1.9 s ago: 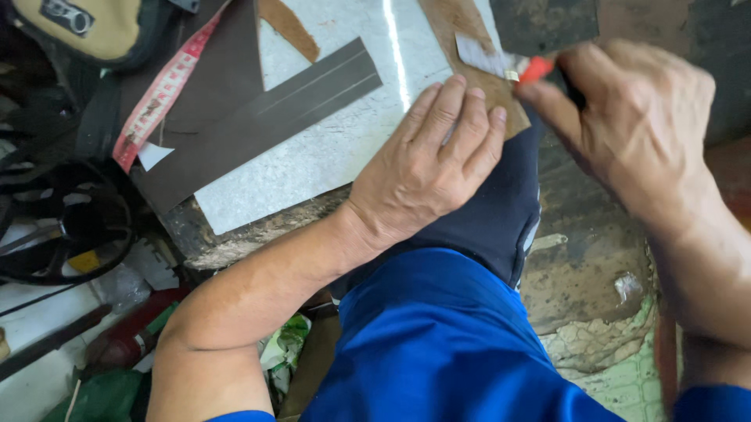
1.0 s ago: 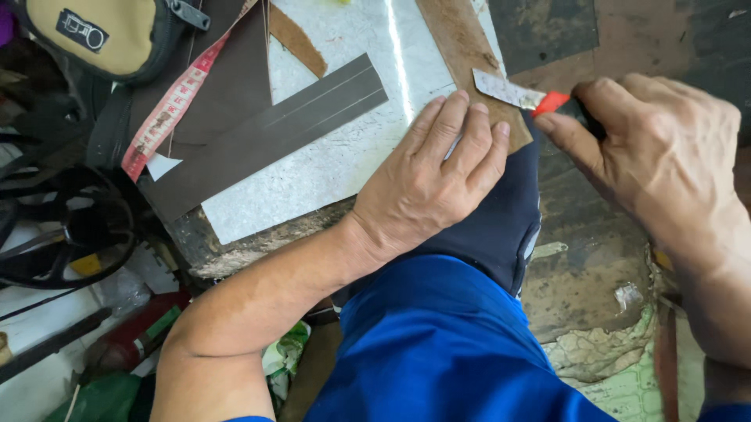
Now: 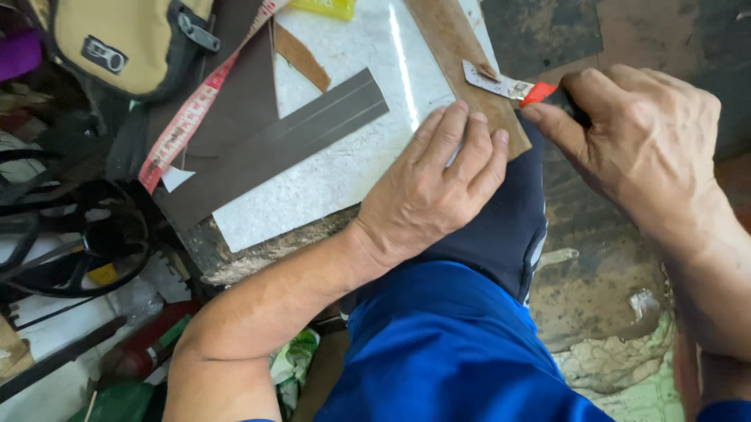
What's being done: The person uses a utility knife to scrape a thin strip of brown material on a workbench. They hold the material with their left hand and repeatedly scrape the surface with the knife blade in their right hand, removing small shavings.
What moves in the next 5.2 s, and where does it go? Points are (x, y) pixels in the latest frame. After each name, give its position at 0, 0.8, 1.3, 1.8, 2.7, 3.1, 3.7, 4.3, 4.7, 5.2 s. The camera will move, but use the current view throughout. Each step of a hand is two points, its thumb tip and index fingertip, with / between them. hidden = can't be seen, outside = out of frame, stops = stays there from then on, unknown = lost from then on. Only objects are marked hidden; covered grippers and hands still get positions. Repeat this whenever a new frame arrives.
red and black utility knife: (537, 93) (527, 83) (531, 86) (575, 32) (526, 75) (559, 6) (597, 106) (596, 122) (597, 107) (557, 130)
leather strip, tan on one side and dark on the other: (465, 61) (477, 73) (476, 72) (476, 73) (477, 75) (478, 74) (499, 118) (490, 120) (492, 122) (467, 80)
left hand: (482, 138)/(500, 133) (464, 134)/(488, 103) (475, 133)/(493, 112) (471, 130)/(493, 109) (478, 128)/(495, 114) (471, 130)/(498, 113) (495, 85)/(510, 83) (483, 87)/(487, 103) (474, 86)/(464, 100) (476, 154)/(500, 136)
right hand: (518, 107)/(576, 101) (510, 100)/(576, 100) (514, 100)/(587, 113) (557, 43)/(621, 75) (512, 96)/(575, 95) (558, 21)/(585, 52) (517, 140)/(530, 132) (513, 127)/(525, 135) (511, 131)/(523, 137) (553, 142)/(590, 143)

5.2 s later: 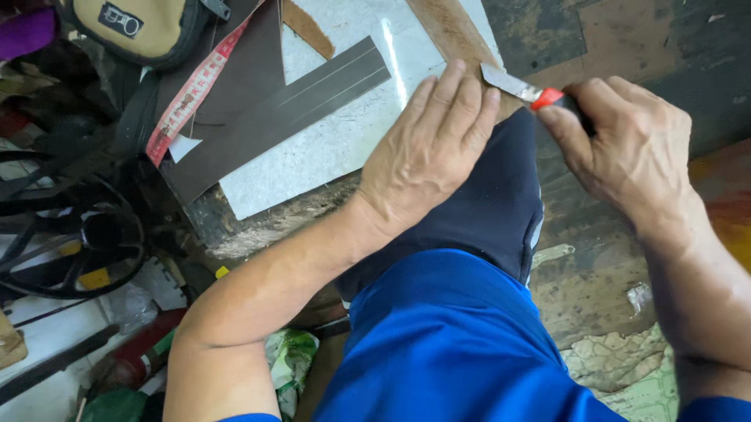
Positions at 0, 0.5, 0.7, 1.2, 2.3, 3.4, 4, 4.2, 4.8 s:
red and black utility knife: (547, 98) (555, 107) (548, 112) (543, 103) (531, 88) (534, 82) (530, 54) (540, 83) (533, 71)
leather strip, tan on one side and dark on the other: (462, 41) (480, 45) (473, 48) (471, 41) (472, 40) (467, 36) (467, 38) (464, 31) (464, 26)
left hand: (472, 116)/(495, 93) (475, 121)/(501, 99) (473, 119)/(499, 100) (473, 117)/(498, 100) (479, 108)/(499, 98) (478, 108)/(497, 99) (482, 105)/(496, 99) stops
right hand: (543, 108)/(578, 112) (544, 120)/(587, 118) (539, 125)/(585, 122) (528, 117)/(582, 116) (517, 104)/(581, 104) (522, 97)/(582, 97) (515, 82)/(587, 84) (525, 98)/(586, 95) (516, 87)/(579, 85)

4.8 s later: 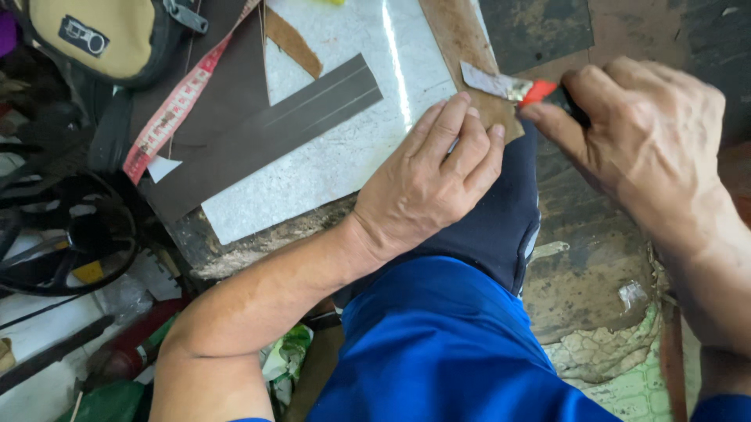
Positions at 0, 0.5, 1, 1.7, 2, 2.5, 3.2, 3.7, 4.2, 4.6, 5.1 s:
red and black utility knife: (537, 93) (524, 74) (532, 83) (526, 60) (553, 78) (598, 107) (539, 133) (533, 130) (531, 128) (525, 122) (532, 123)
leather strip, tan on one side and dark on the other: (466, 52) (467, 54) (463, 49) (460, 42) (468, 46) (449, 61) stops
left hand: (481, 133)/(496, 129) (483, 132)/(497, 130) (487, 132)/(494, 126) (485, 131)/(495, 127) (478, 135)/(499, 120) (423, 139)/(466, 129) (441, 140)/(484, 117) (453, 141)/(479, 119) stops
right hand: (519, 109)/(585, 110) (509, 96)/(585, 101) (509, 97)/(575, 91) (504, 72)/(586, 78) outside (600, 124)/(617, 152) (532, 147)/(566, 137) (524, 138)/(562, 142) (520, 137)/(559, 129) (513, 134)/(559, 138) (518, 128)/(567, 137)

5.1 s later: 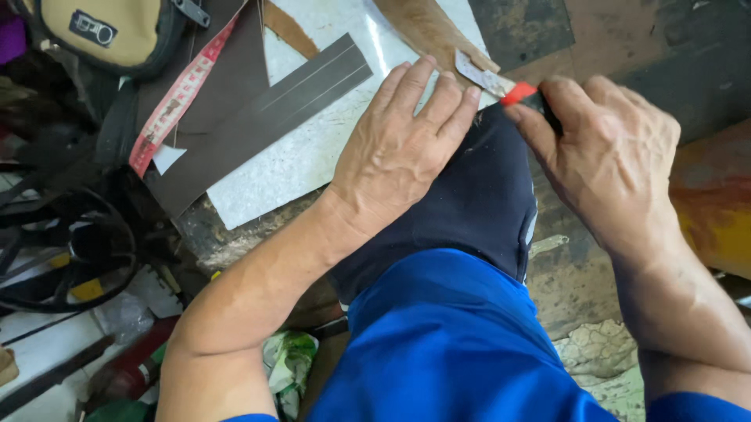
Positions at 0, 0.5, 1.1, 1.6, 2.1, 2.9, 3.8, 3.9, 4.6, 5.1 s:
red and black utility knife: (519, 94) (533, 101) (531, 94) (525, 83) (528, 81) (522, 78) (573, 77) (584, 84) (571, 11) (531, 17)
leather strip, tan on one side and dark on the other: (434, 35) (438, 39) (438, 39) (443, 39) (440, 36) (436, 36) (474, 81) (503, 123) (426, 98) (348, 129)
left hand: (443, 109)/(471, 87) (440, 107)/(473, 88) (440, 109)/(472, 89) (440, 108)/(473, 89) (444, 106)/(473, 88) (438, 104)/(473, 89) (483, 106)/(528, 77) (505, 93)/(513, 85) (344, 94)/(345, 109) (447, 131)/(436, 98)
right hand: (506, 99)/(553, 104) (524, 112)/(561, 101) (519, 102)/(560, 86) (517, 97)/(557, 83) (518, 96)/(552, 74) (506, 86)/(563, 80) (508, 116)/(515, 113) (519, 129)/(523, 120) (502, 68)/(516, 57) (462, 50)/(484, 34)

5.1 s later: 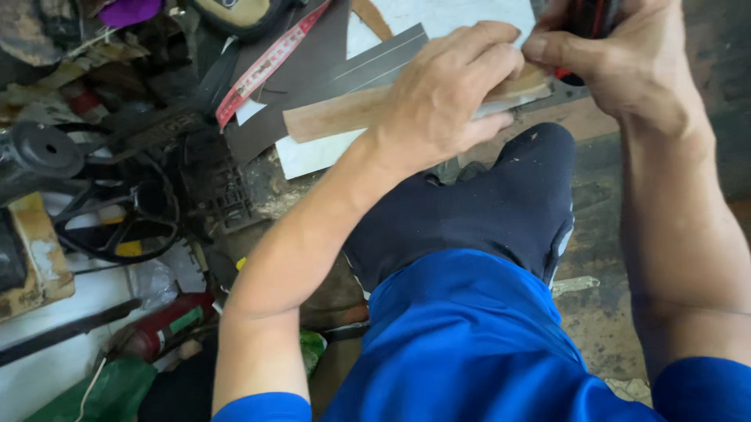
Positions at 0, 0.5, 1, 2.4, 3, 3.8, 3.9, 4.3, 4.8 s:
red and black utility knife: (593, 18) (621, 31) (625, 30) (585, 86) (579, 86) (586, 20) (631, 17) (599, 37) (603, 36)
leather strip, tan on one side and dark on the other: (411, 103) (407, 91) (396, 100) (419, 90) (419, 92) (420, 98) (416, 102) stops
left hand: (501, 113)/(498, 75) (506, 71)/(512, 69) (509, 59)/(513, 60) (514, 79)/(530, 62) (524, 76)/(529, 60) (512, 92)/(536, 72) (522, 113)/(524, 69) (514, 89)/(536, 35) (517, 83)/(531, 61)
right hand: (524, 44)/(547, 31) (542, 70)/(568, 45) (522, 83)/(546, 61) (570, 96)/(628, 104) (564, 97)/(626, 107) (575, 28)/(623, 53) (595, 12)/(618, 51) (541, 78)/(556, 64) (543, 70)/(554, 65)

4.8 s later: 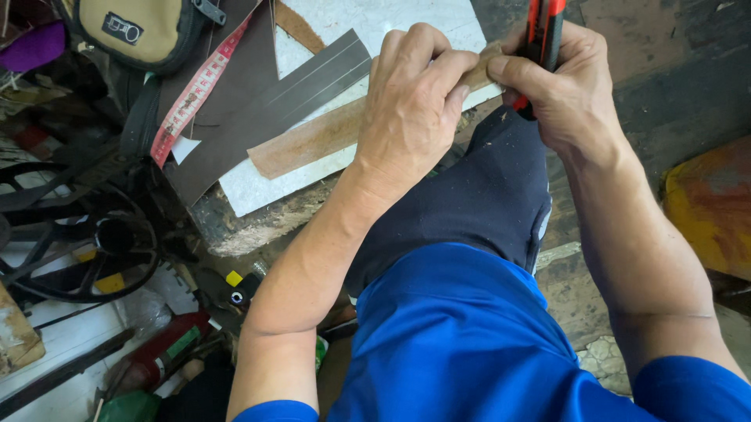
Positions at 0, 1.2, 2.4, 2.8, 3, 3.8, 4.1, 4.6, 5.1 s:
red and black utility knife: (544, 23) outside (513, 67) (510, 71) (490, 67) (463, 64) (466, 64) (456, 66) (449, 70)
leather strip, tan on one side and dark on the other: (364, 120) (407, 165) (411, 133) (403, 132) (389, 136) (374, 138) (372, 136) (365, 136) (358, 139)
left hand: (462, 84)/(472, 61) (407, 98)/(423, 85) (413, 142)/(398, 120) (403, 144)/(392, 131) (387, 150)/(379, 146) (366, 146)/(368, 134) (373, 148)/(357, 124) (366, 148)/(355, 134) (357, 151)/(348, 137)
right hand: (489, 65)/(498, 59) (473, 57)/(476, 46) (436, 122)/(445, 109) (427, 126)/(455, 130) (415, 128)/(430, 124) (391, 125)/(418, 134) (395, 121)/(417, 126) (388, 125)/(412, 132) (379, 129)/(400, 135)

